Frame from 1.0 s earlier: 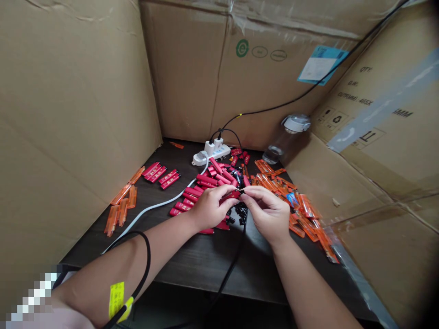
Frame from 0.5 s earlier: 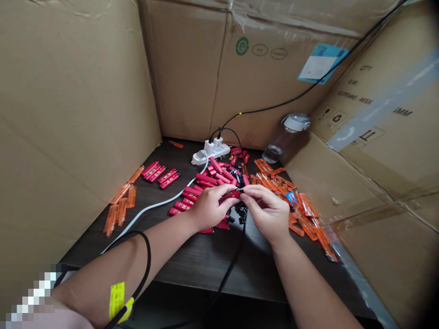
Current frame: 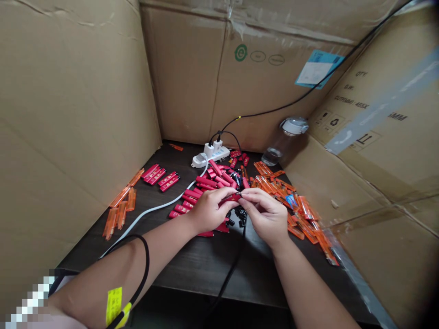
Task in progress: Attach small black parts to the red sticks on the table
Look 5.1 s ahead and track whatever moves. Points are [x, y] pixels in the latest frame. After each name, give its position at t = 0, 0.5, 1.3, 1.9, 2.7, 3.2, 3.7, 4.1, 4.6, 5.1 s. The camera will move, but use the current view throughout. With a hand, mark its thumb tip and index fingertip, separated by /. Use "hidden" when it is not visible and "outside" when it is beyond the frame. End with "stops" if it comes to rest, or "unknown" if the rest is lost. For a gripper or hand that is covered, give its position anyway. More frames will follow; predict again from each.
red stick: [230, 199] [217, 190] [213, 189] [213, 189] [212, 189] [214, 191] [220, 209] [222, 211] stops
left hand: [237, 202]/[239, 197] [233, 188]/[228, 195] [228, 186]/[217, 198] [226, 185]/[216, 198] [227, 187]/[215, 197] [230, 188]/[218, 199] [233, 195]/[226, 213] [235, 194]/[228, 218] stops
right hand: [242, 201]/[240, 199] [247, 191]/[247, 189] [243, 212]/[235, 212] [234, 226]/[225, 225] [226, 226]/[228, 227] [236, 205]/[237, 209] [244, 200]/[244, 190] [239, 203]/[240, 194] stops

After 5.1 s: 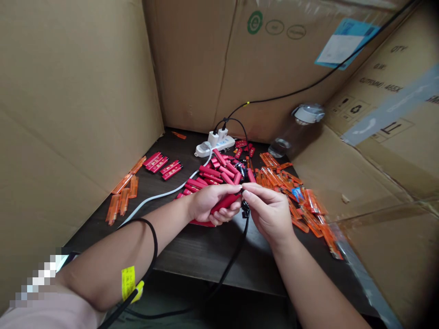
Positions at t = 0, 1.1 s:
right hand: [245, 194]/[246, 186] [240, 197]/[239, 194]

